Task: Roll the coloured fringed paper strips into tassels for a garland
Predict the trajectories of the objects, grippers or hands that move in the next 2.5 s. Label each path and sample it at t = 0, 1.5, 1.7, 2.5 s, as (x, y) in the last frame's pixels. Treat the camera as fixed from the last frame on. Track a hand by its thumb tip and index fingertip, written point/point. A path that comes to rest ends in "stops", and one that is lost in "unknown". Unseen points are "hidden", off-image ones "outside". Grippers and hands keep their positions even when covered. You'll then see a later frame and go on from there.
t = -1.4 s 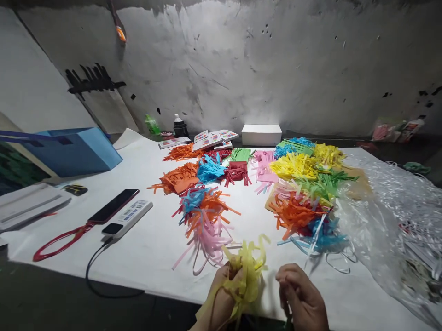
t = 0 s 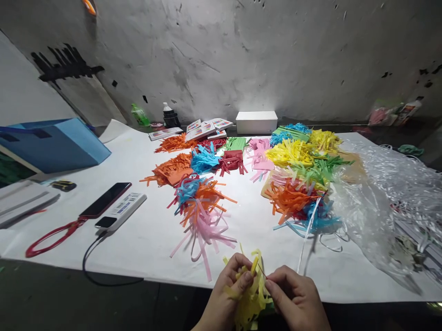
yellow paper tassel: (251, 294) hidden hidden (256, 311)
pink paper tassel: (204, 229) (198, 221) (215, 237) (248, 251)
left hand: (253, 272)/(249, 271) (191, 219)/(199, 217) (213, 234)/(216, 234) (234, 259)/(237, 240)

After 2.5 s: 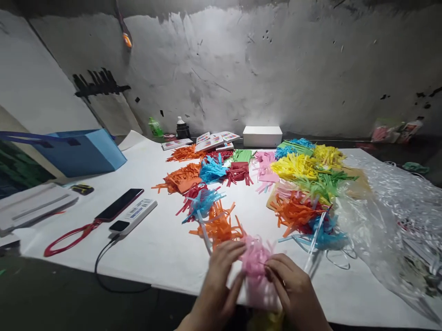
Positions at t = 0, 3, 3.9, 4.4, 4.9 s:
dark red paper tassel: (193, 198) (193, 198) (193, 198) (220, 200) (272, 292)
light blue paper tassel: (204, 202) (202, 205) (175, 204) (195, 202) (231, 259)
white ribbon string: (315, 241) hidden hidden hidden (326, 233)
left hand: (242, 267)/(245, 248) (191, 214)/(187, 211) (180, 183)/(176, 181) (218, 201)/(224, 202) (269, 290)/(278, 296)

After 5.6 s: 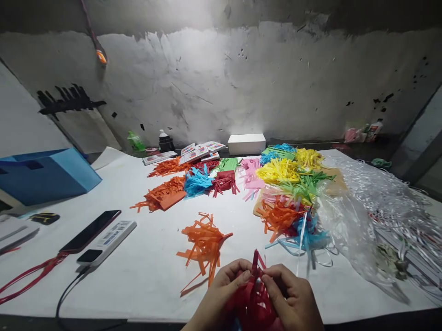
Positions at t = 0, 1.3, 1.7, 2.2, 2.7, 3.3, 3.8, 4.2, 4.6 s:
dark red paper tassel: (254, 302) (257, 316) (260, 317) (255, 313) (255, 314) (256, 317) (257, 318) (260, 322) (262, 310)
thin metal needle: hidden (259, 263) (257, 261) (260, 275) (260, 277) (260, 278) (260, 282) hidden hidden
white ribbon string: (303, 235) (302, 237) (302, 238) (302, 239) (302, 239) (303, 239) (303, 238) (302, 238) (300, 246)
left hand: (253, 274)/(253, 274) (258, 291)/(258, 292) (262, 286)/(265, 283) (254, 281)/(255, 286) (255, 285)/(255, 288) (255, 284)/(255, 288) (254, 288)/(256, 293) (255, 301)/(264, 303) (245, 291)/(244, 247)
right hand: (264, 279)/(258, 287) (265, 271)/(259, 276) (263, 271)/(257, 275) (263, 281)/(258, 296) (263, 282)/(259, 301) (263, 284)/(260, 302) (263, 284)/(263, 303) (257, 282)/(254, 295) (273, 266)/(268, 269)

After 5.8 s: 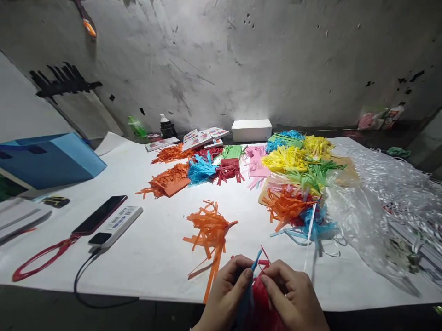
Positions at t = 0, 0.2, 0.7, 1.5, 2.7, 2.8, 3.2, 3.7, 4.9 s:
pink paper tassel: hidden hidden hidden hidden hidden hidden hidden (327, 214) (312, 215)
dark red paper tassel: (263, 303) (262, 304) (260, 304) (271, 291) hidden hidden hidden (319, 207) hidden
light blue paper tassel: (247, 294) (246, 293) (248, 281) (256, 317) hidden hidden (252, 300) (317, 195) (307, 197)
orange paper tassel: (211, 227) (211, 227) (211, 227) hidden (254, 285) (252, 285) (246, 266) (321, 175) (314, 178)
multicoloured tassel garland: (296, 202) (296, 202) (296, 202) (296, 202) (296, 202) (296, 202) (296, 202) (343, 214) (325, 198)
thin metal needle: hidden hidden hidden (292, 237) (259, 256) (248, 249) (207, 219) hidden hidden
white ribbon string: (311, 228) (310, 228) (310, 228) (313, 227) (312, 232) (313, 233) (239, 247) (202, 201) (103, 223)
left hand: (253, 269)/(257, 271) (252, 269)/(255, 273) (253, 281)/(262, 277) unknown
right hand: (261, 274)/(262, 291) (262, 272)/(263, 290) (262, 267)/(260, 259) (294, 246)/(287, 244) (264, 268)/(258, 276) (262, 271)/(256, 280) (266, 257)/(262, 264) (334, 181)/(332, 175) (304, 182)/(301, 183)

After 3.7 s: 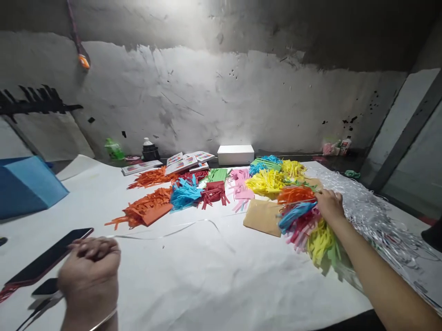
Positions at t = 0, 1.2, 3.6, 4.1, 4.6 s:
yellow paper tassel: (320, 241) hidden (310, 232) (314, 233) (248, 255)
pink paper tassel: (304, 232) (291, 233) (301, 215) (302, 218) hidden
light blue paper tassel: (295, 214) (286, 216) (288, 207) (289, 207) hidden
orange paper tassel: (296, 196) (289, 199) (292, 193) (292, 194) (240, 211)
multicoloured tassel garland: (316, 230) (299, 217) (305, 219) (306, 223) (255, 239)
white ribbon string: (186, 228) (76, 261) (354, 252) (343, 269) (305, 236)
right hand: (306, 200)/(304, 196) (282, 202)/(281, 204) (354, 242)/(348, 239) (351, 279)/(340, 276) (319, 273)/(311, 271)

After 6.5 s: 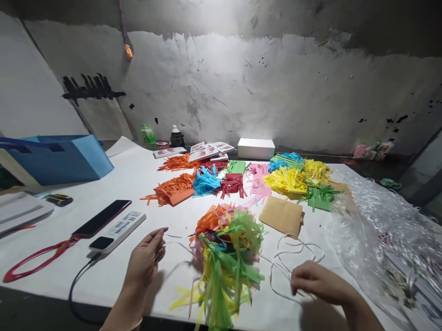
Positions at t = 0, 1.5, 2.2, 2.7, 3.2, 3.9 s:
yellow paper tassel: (202, 290) (245, 269) (239, 289) (258, 302) (220, 307) outside
pink paper tassel: hidden (230, 250) (228, 261) (234, 286) (221, 267) (218, 308)
light blue paper tassel: hidden (215, 255) (207, 271) (212, 289) hidden hidden
orange paper tassel: (211, 221) (209, 240) (229, 230) (223, 251) (250, 253) hidden
multicoloured tassel garland: (224, 256) (245, 259) (244, 274) (256, 282) (244, 296) (255, 319)
white ribbon string: (290, 262) (310, 258) (315, 263) (297, 253) (315, 258) (317, 264)
left hand: (168, 231)/(167, 229) (192, 226)/(195, 226) (225, 238)/(228, 243) (206, 245)/(208, 256) (231, 218)/(233, 228) (270, 259)/(263, 254)
right hand: (292, 286)/(294, 296) (321, 231)/(322, 235) (264, 244)/(263, 250) (299, 253)/(299, 264) (272, 285)/(263, 299) (269, 271)/(261, 276)

